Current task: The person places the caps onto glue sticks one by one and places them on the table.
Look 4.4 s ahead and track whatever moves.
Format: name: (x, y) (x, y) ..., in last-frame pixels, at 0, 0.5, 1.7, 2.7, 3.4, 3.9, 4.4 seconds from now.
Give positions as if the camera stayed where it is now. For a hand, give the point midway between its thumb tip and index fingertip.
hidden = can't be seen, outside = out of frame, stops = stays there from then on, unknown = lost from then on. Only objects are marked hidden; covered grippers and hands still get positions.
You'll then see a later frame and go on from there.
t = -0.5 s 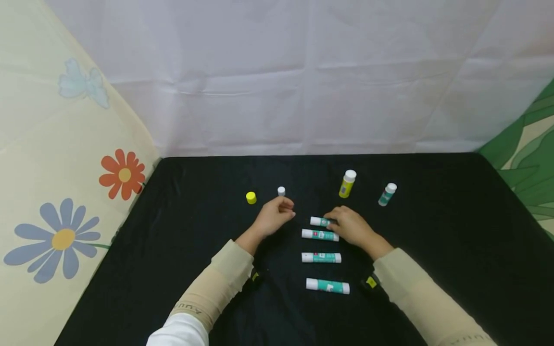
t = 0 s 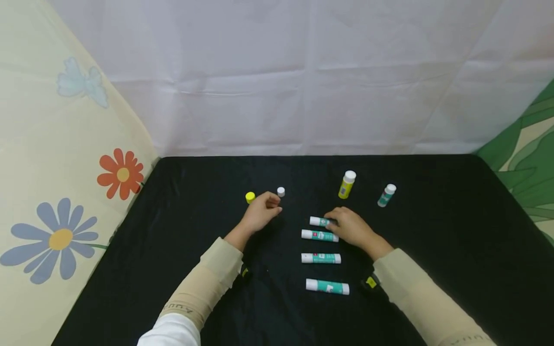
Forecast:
yellow cap: (250, 197) (250, 197) (250, 197) (250, 198) (252, 201) (262, 201) (270, 201)
yellow glue stick: (346, 185) (346, 185) (346, 185) (347, 185) (347, 188) (345, 193) (337, 197)
left hand: (291, 205) (273, 199) (267, 196) (266, 197) (265, 199) (274, 198) (279, 198)
right hand: (337, 223) (346, 216) (364, 198) (359, 187) (359, 189) (355, 193) (348, 198)

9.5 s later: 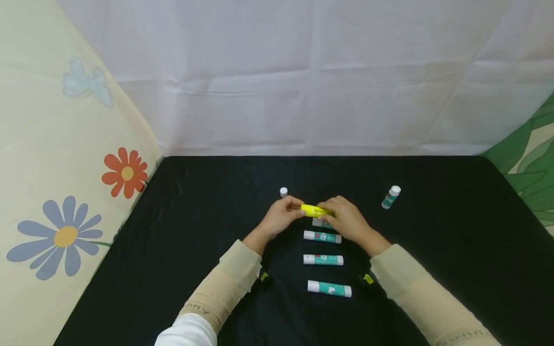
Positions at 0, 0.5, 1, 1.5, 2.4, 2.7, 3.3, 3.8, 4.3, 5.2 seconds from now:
small white cap: (283, 191) (283, 191) (283, 191) (283, 191) (283, 191) (283, 192) (285, 192) (286, 194) (288, 199) (300, 203)
left hand: (316, 209) (315, 208) (302, 206) (297, 201) (294, 195) (295, 193) (300, 194) (302, 194) (301, 199) (314, 203)
right hand: (329, 213) (330, 212) (335, 208) (340, 208) (338, 207) (338, 205) (359, 201) (377, 207) (392, 210) (406, 207)

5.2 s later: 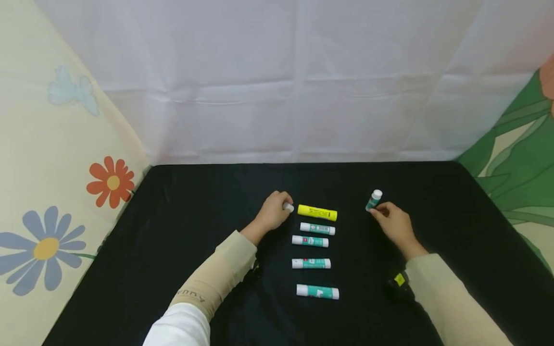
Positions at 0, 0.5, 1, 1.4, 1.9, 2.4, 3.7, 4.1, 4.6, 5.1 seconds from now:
small white cap: (288, 207) (286, 206) (285, 207) (286, 209) (290, 210) (292, 210) (297, 211) (299, 213) (300, 214) (302, 217)
teal and white glue stick: (373, 201) (374, 201) (373, 202) (368, 202) (360, 205) (355, 209) (339, 216) (333, 218) (324, 221) (319, 223)
left hand: (302, 207) (299, 206) (299, 207) (298, 209) (300, 209) (303, 209) (308, 210) (310, 211) (310, 213) (312, 215)
right hand: (388, 209) (386, 204) (384, 204) (378, 203) (370, 207) (365, 210) (349, 218) (343, 220) (335, 223) (330, 225)

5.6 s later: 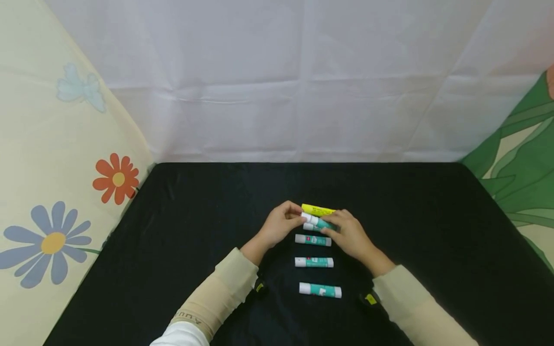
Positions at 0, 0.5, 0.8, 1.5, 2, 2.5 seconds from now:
small white cap: (306, 217) (307, 220) (308, 222) (309, 227) (310, 230) (332, 226)
teal and white glue stick: (322, 223) (321, 226) (322, 227) (322, 231) (323, 235) (343, 235)
left hand: (316, 216) (317, 219) (318, 222) (320, 226) stops
right hand: (332, 226) (332, 228) (331, 230) (331, 233) (331, 236) (355, 238)

